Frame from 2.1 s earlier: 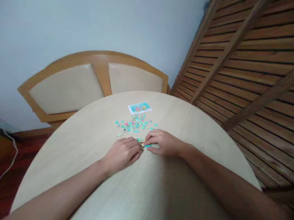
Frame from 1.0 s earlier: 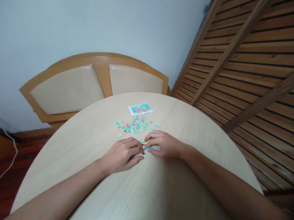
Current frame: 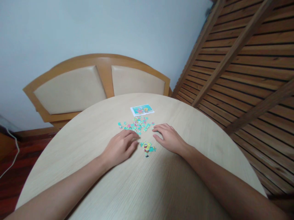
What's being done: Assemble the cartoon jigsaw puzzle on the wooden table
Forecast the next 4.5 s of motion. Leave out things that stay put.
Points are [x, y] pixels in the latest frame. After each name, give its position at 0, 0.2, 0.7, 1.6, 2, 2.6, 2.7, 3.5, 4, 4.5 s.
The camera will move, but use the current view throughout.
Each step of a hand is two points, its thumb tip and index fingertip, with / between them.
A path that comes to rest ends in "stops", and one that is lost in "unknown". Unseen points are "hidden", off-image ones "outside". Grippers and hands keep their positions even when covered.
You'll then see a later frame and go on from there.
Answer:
left hand: [136, 142]/[140, 139] [133, 138]/[135, 131] [132, 137]/[131, 131] [135, 142]/[137, 133] [135, 142]/[137, 139] [121, 133]/[125, 131] [121, 133]/[124, 133] [121, 132]/[127, 130] [124, 131]/[127, 126] [131, 129]/[134, 123]
right hand: [154, 135]/[152, 132] [154, 135]/[151, 130] [154, 136]/[148, 132] [151, 139]/[144, 136] [151, 141]/[146, 136] [152, 138]/[150, 131] stops

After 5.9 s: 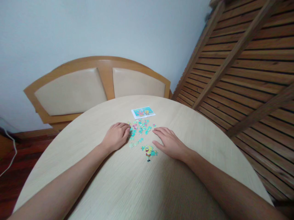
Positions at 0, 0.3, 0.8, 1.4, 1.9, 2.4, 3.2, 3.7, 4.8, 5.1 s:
teal puzzle piece: hidden hidden hidden hidden [138, 135] [149, 140] [153, 146] [153, 147] hidden hidden
left hand: [130, 129]/[131, 130] [130, 127]/[132, 129] [129, 126]/[128, 130] [139, 136]/[142, 136] [138, 136]/[139, 135] [148, 140]/[145, 138] [150, 154]/[151, 150] [151, 154]/[151, 151] [153, 155]/[156, 152] [152, 155]/[155, 151]
right hand: [154, 141]/[151, 132] [154, 141]/[152, 131] [154, 141]/[152, 131] [154, 141]/[152, 131] [154, 141]/[151, 131] [149, 140]/[148, 139] [157, 146]/[152, 146] [155, 147]/[153, 147] [157, 141]/[149, 133] [157, 142]/[148, 134]

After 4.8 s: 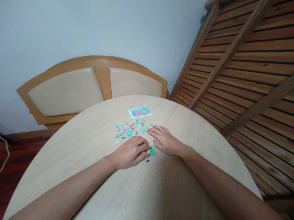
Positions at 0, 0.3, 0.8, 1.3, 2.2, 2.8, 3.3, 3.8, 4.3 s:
puzzle piece with black patch: [123, 138] [123, 138] [123, 138] [123, 137] [131, 142] [139, 149] [139, 151] [140, 154] [143, 156]
left hand: [149, 154]/[152, 151] [149, 154]/[152, 151] [135, 137]/[137, 136] [123, 137]/[121, 139] [130, 143]/[135, 143] [141, 153]/[136, 149] [141, 156]/[139, 152] [143, 157]/[141, 155] [145, 159]/[142, 157]
right hand: [154, 140]/[146, 133] [154, 141]/[144, 134] [154, 141]/[146, 136] [154, 141]/[146, 137] [149, 151]/[145, 147] [150, 153]/[146, 148] [150, 153]/[145, 150] stops

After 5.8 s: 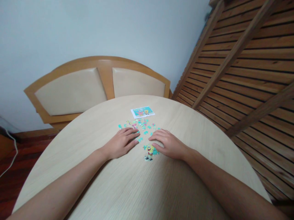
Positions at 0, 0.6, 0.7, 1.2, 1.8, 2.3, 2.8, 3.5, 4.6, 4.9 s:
puzzle piece with red-brown patch: hidden hidden hidden hidden [120, 134] [119, 134] [122, 135] [140, 151] [146, 153] [146, 154]
left hand: [138, 142]/[142, 135] [128, 129]/[127, 123] [128, 130]/[127, 124] [118, 127]/[113, 121] [122, 138]/[118, 139] [116, 137]/[116, 139] [121, 136]/[120, 139] [142, 147]/[143, 150] [146, 151]/[146, 155] [146, 152]/[146, 155]
right hand: [152, 144]/[149, 142] [152, 144]/[149, 143] [152, 144]/[149, 142] [152, 143]/[149, 134] [152, 143]/[149, 134] [152, 143]/[149, 134] [152, 143]/[149, 134] [151, 152]/[148, 145] [152, 158]/[147, 153] [151, 158]/[147, 153]

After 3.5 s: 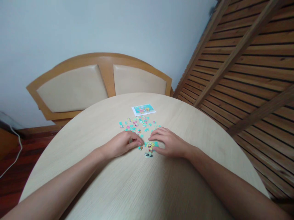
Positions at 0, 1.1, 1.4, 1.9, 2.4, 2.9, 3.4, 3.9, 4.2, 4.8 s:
puzzle piece with red-brown patch: [141, 147] [146, 149] [147, 151] hidden hidden hidden hidden hidden hidden hidden
left hand: [143, 143]/[144, 146] [147, 148]/[147, 151] [146, 149]/[146, 152] [143, 145]/[144, 145] [145, 147]/[145, 142] [146, 150]/[146, 142] [140, 141]/[142, 137] [128, 131]/[131, 130] [135, 135]/[138, 131] [142, 142]/[145, 138]
right hand: [152, 149]/[148, 142] [152, 154]/[148, 149] [152, 154]/[148, 149] [152, 155]/[147, 148] [152, 155]/[147, 149] [152, 154]/[147, 149] [152, 155]/[147, 149] [152, 155]/[148, 149] stops

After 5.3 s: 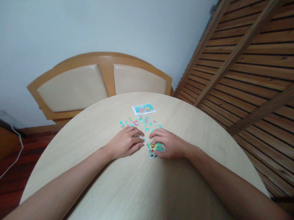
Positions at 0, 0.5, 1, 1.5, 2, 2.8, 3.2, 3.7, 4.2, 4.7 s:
left hand: [143, 145]/[145, 144] [136, 138]/[132, 141] [142, 146]/[143, 147] [145, 153]/[148, 151] [146, 149]/[145, 149] [146, 146]/[148, 147] [147, 151]/[148, 144] [148, 150]/[148, 143] [148, 150]/[148, 143] [139, 143]/[141, 139]
right hand: [154, 153]/[153, 148] [154, 151]/[154, 147] [154, 151]/[154, 147] [154, 150]/[154, 147] [153, 158]/[155, 147] stops

